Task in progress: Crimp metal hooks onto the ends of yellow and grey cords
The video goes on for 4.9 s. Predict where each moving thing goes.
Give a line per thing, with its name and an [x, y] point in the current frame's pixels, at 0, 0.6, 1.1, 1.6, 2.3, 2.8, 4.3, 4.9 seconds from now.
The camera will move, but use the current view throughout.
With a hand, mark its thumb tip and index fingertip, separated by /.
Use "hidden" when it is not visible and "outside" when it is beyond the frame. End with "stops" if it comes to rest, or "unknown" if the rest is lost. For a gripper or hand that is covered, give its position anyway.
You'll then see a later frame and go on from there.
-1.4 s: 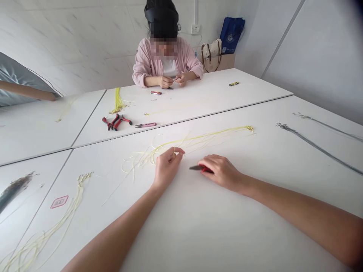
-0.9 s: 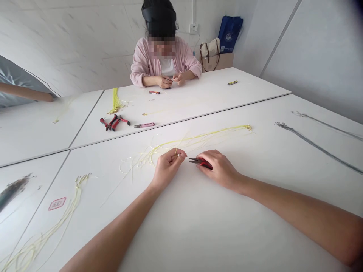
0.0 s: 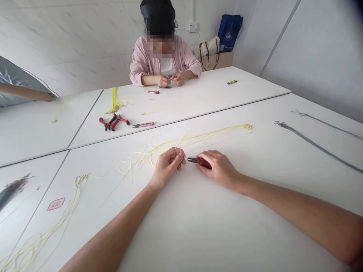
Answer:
red-handled pliers: [200, 161] [199, 161] [199, 162] [200, 162] [200, 164] [202, 156] [207, 163] [207, 163]
pale yellow cord: [175, 150] [175, 150] [175, 150] [176, 150] [176, 151] [177, 149] [182, 152] [181, 152]
left hand: [184, 152]/[183, 159] [184, 153]/[183, 160] [184, 153]/[183, 160] [184, 156]/[184, 161] [184, 156]/[185, 161] [184, 155]/[185, 158] [194, 154]/[188, 155] [189, 152]/[186, 155]
right hand: [199, 164]/[199, 166] [200, 164]/[200, 166] [201, 165]/[201, 167] [200, 165]/[202, 168] [202, 166]/[204, 170] [197, 160]/[202, 163] [195, 165]/[208, 168] [194, 165]/[208, 168]

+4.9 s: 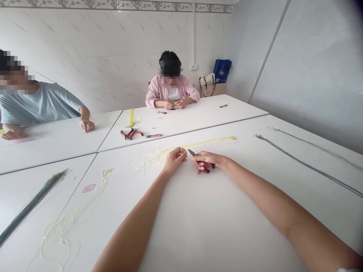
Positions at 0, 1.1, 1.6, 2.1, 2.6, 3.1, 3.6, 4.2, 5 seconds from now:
red-handled pliers: [199, 159] [205, 151] [201, 156] [199, 158] [198, 158] [203, 148] [199, 154] stops
pale yellow cord: [181, 153] [176, 147] [191, 154] [188, 154] [187, 153] [182, 152] [185, 156] stops
left hand: [187, 152]/[185, 156] [170, 148]/[176, 148] [191, 154]/[191, 150] [192, 153]/[190, 156] [192, 153]/[189, 156] [189, 151]/[187, 156] [191, 156]/[190, 158] stops
right hand: [190, 160]/[200, 164] [198, 146]/[203, 154] [193, 155]/[200, 162] [190, 159]/[199, 164] [189, 160]/[198, 164] [195, 149]/[200, 153] [194, 155]/[196, 156] stops

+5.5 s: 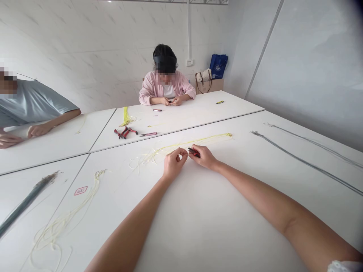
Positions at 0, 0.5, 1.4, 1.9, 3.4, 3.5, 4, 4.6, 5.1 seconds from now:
red-handled pliers: [194, 152] [200, 145] [235, 132] [234, 133] [224, 133] [224, 133] [225, 133] [234, 130] [236, 133]
pale yellow cord: [181, 155] [181, 151] [185, 143] [187, 143] [194, 142] [193, 142] [190, 146] hidden hidden
left hand: [185, 156]/[186, 157] [181, 152]/[182, 154] [133, 150]/[138, 146] [152, 147]/[153, 141] [185, 141]/[185, 144] [186, 145]/[184, 146] [179, 150]/[177, 150] [80, 181]/[84, 181] [81, 191]/[83, 188]
right hand: [189, 154]/[195, 155] [196, 145]/[198, 148] [234, 134]/[232, 134] [233, 135]/[233, 134] [226, 133]/[222, 134] [226, 133]/[222, 134] [226, 134]/[223, 134] [231, 130]/[230, 130] [232, 135]/[232, 132]

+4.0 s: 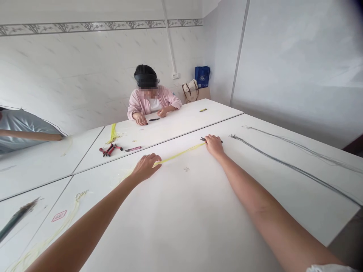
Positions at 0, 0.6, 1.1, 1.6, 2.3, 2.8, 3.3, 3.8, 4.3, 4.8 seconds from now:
red-handled pliers: [206, 141] [213, 137] [215, 140] [223, 144] [223, 144] [224, 144] [219, 145] [207, 152] [178, 166] [187, 154]
pale yellow cord: hidden hidden hidden [72, 227] [43, 222] outside outside [139, 188] [147, 173] [137, 177]
left hand: [160, 164]/[160, 163] [59, 208]/[64, 207] [60, 218]/[63, 214] [90, 194]/[85, 194] [45, 176]/[47, 181] unknown
right hand: [207, 141]/[205, 141] [211, 137]/[210, 137] [212, 142]/[212, 140] [217, 142]/[219, 144] [218, 141]/[219, 144] [217, 143]/[219, 145] [213, 144]/[213, 147] [205, 153]/[207, 154] [176, 169]/[176, 170] [184, 154]/[186, 157]

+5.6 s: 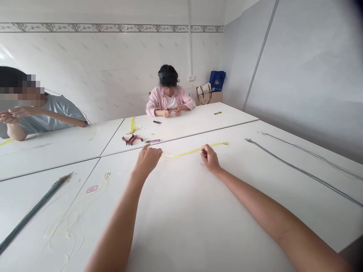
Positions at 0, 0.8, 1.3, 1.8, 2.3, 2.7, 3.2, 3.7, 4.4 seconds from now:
red-handled pliers: [204, 153] [197, 160] stops
pale yellow cord: [159, 156] [169, 160] stops
left hand: [164, 154]/[162, 161] [189, 163]/[192, 165] [184, 161]/[186, 164] [184, 160]/[186, 162] [185, 160]/[187, 163] [185, 161]/[187, 164] [186, 161]/[189, 165] stops
right hand: [202, 153]/[202, 154] [195, 161]/[195, 162] [195, 162]/[192, 160] [197, 161]/[195, 161] [198, 163]/[196, 163] stops

